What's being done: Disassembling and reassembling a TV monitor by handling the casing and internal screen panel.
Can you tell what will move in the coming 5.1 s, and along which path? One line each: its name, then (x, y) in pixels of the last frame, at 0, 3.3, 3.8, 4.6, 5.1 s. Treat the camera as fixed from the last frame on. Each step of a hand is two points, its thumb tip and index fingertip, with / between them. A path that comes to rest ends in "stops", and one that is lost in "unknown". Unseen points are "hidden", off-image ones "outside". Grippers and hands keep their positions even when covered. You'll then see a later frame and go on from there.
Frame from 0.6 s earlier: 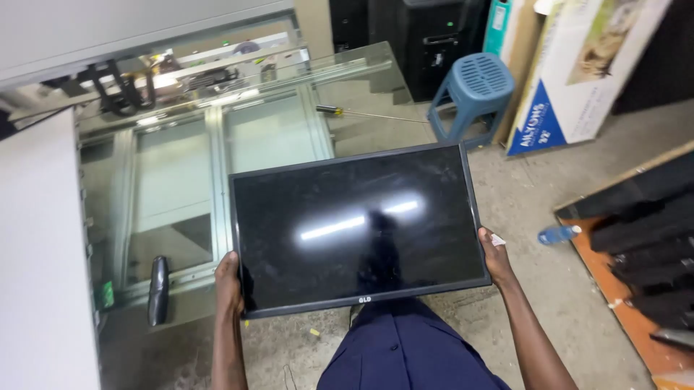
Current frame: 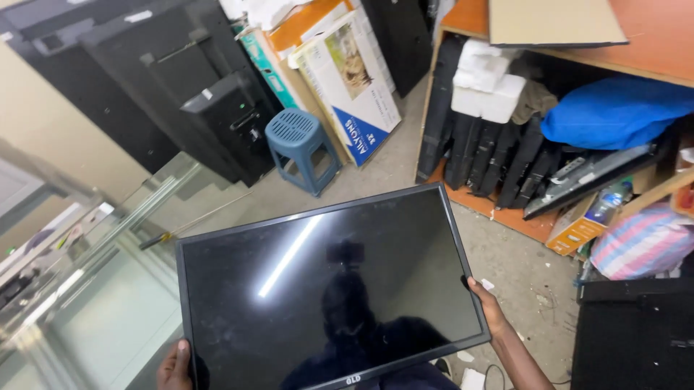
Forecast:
black GLD flat-screen monitor: (331, 292) outside outside outside outside
white flat ribbon cable: (487, 284) hidden outside (615, 89) (585, 113)
left hand: (183, 340)/(200, 341) outside outside (513, 21)/(504, 32) (508, 25)/(498, 29)
right hand: (469, 280)/(453, 283) outside outside (640, 52)/(628, 58) (610, 77)/(604, 72)

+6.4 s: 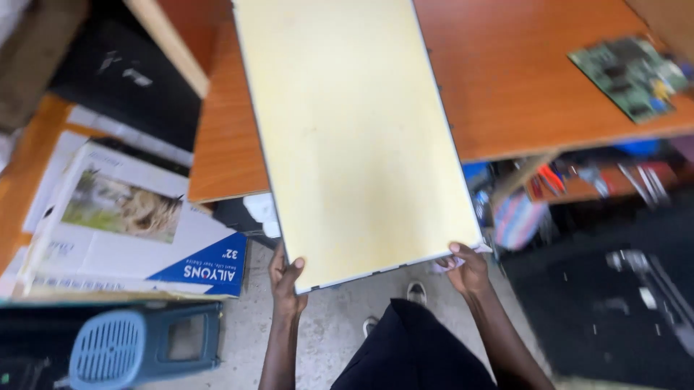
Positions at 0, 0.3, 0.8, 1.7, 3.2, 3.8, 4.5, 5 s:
TV panel with cream front and black back with circuit boards: (352, 135) (412, 156) (544, 271) (532, 382) (531, 302) (557, 300) (576, 297) (570, 300)
white flat ribbon cable: (447, 263) (530, 342) outside outside (537, 342) (587, 348) (605, 325) (583, 314)
left hand: (303, 259)/(299, 228) (345, 277)/(342, 247) (470, 361)/(469, 321) (488, 354)/(485, 353) (471, 312)/(467, 309) (482, 307)/(472, 307) (491, 308)/(486, 309) (517, 304)/(507, 303)
right hand: (449, 248)/(447, 234) (493, 326)/(485, 330) outside outside (556, 334)/(553, 337) (612, 330)/(589, 324) (646, 320)/(627, 317) (598, 313)/(590, 310)

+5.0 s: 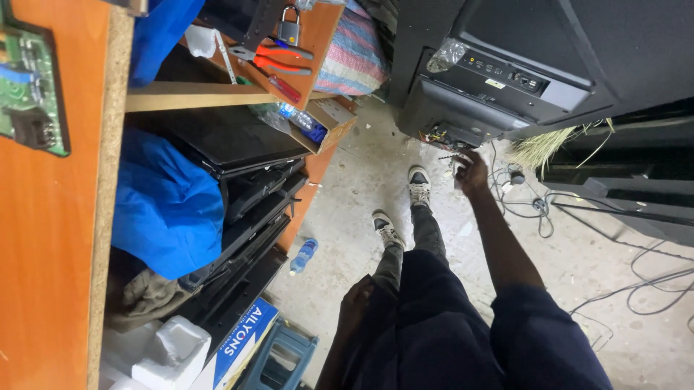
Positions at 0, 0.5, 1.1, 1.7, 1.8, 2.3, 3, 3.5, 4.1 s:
white flat ribbon cable: (458, 163) (348, 283) (321, 377) outside outside outside outside outside outside
left hand: (367, 290)/(368, 276) (346, 303)/(342, 281) outside/(310, 388) outside outside outside outside outside outside
right hand: (469, 149)/(461, 150) (354, 287)/(349, 281) (330, 379)/(328, 369) outside outside outside (385, 373)/(385, 368) outside outside

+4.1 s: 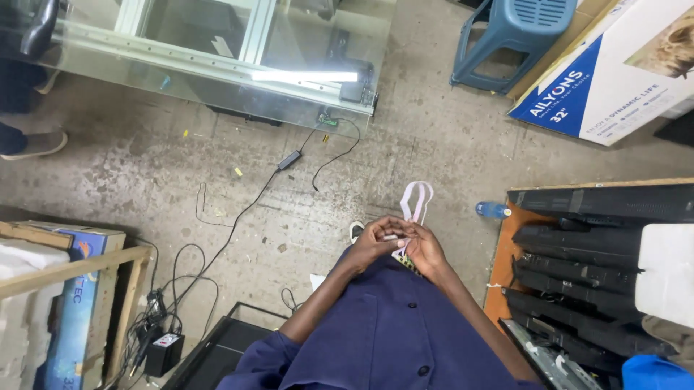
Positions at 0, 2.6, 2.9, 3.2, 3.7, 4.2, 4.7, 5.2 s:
white flat ribbon cable: (412, 211) (383, 42) (379, 51) (337, 77) (239, 242) (225, 327) (221, 319) (211, 341)
black plastic rear cover with speaker and wires: (349, 85) (416, 79) (456, 68) (476, 70) (454, 121) (408, 138) (375, 158) (295, 182)
left hand: (407, 245)/(407, 226) (389, 43)/(379, 49) (380, 58)/(380, 58) (348, 73)/(355, 101) (248, 235)/(252, 251) (234, 316)/(239, 328) (231, 312)/(242, 317) (220, 335)/(230, 343)
right hand: (407, 219)/(404, 220) (395, 107)/(399, 103) (423, 107)/(428, 104) (455, 135)/(460, 128) (458, 171)/(453, 165) (416, 164)/(414, 172) (389, 173)/(392, 177) (334, 208)/(336, 214)

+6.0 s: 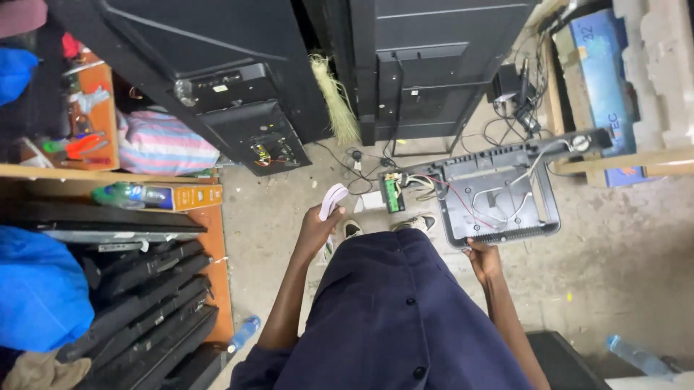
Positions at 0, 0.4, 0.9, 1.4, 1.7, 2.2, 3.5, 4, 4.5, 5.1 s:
TV panel with cream front and black back with circuit boards: (258, 139) (258, 139) (258, 139) (245, 135) (243, 136) (238, 138) (239, 212) outside outside outside
white flat ribbon cable: (332, 202) (225, 210) (168, 300) (225, 345) (254, 346) (258, 341) outside outside (679, 313) outside
black plastic rear cover with speaker and wires: (497, 195) (347, 164) (205, 248) (246, 280) (269, 279) (271, 277) (296, 341) outside (620, 370) outside
left hand: (342, 210)/(340, 219) (233, 216)/(238, 215) (185, 294)/(180, 288) (240, 327)/(235, 332) (265, 325)/(263, 335) (269, 321)/(268, 330) (325, 382)/outside outside (647, 326)/(671, 316) outside
right hand: (467, 238)/(472, 227) (378, 211)/(372, 192) (261, 241)/(254, 242) (258, 113)/(249, 100) (253, 115)/(247, 100) (245, 113)/(242, 107) (245, 203)/(236, 200) outside outside outside

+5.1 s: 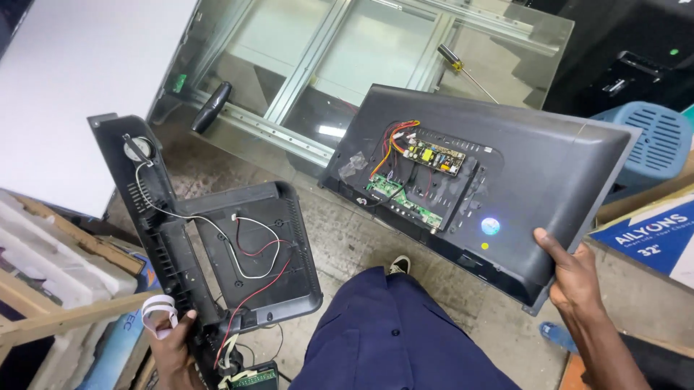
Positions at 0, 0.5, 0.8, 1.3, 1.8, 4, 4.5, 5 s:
TV panel with cream front and black back with circuit boards: (472, 184) (464, 129) (456, 178) (445, 187) stops
white flat ribbon cable: (159, 314) (197, 295) (187, 273) (201, 203) (294, 164) (438, 116) (447, 107) (447, 107)
black plastic rear cover with speaker and wires: (233, 255) (269, 240) (269, 224) (280, 167) (358, 127) hidden hidden (604, 258)
left hand: (192, 310)/(168, 302) (225, 298)/(203, 297) (214, 276)/(197, 272) (230, 218)/(221, 206) (327, 177)/(320, 172) (438, 118)/(451, 106) (415, 130)/(420, 122) (394, 161)/(399, 136)
right hand: (537, 229)/(545, 215) (546, 149)/(551, 146) (542, 214)/(539, 216) (516, 234)/(534, 253) (439, 253)/(451, 230) unknown

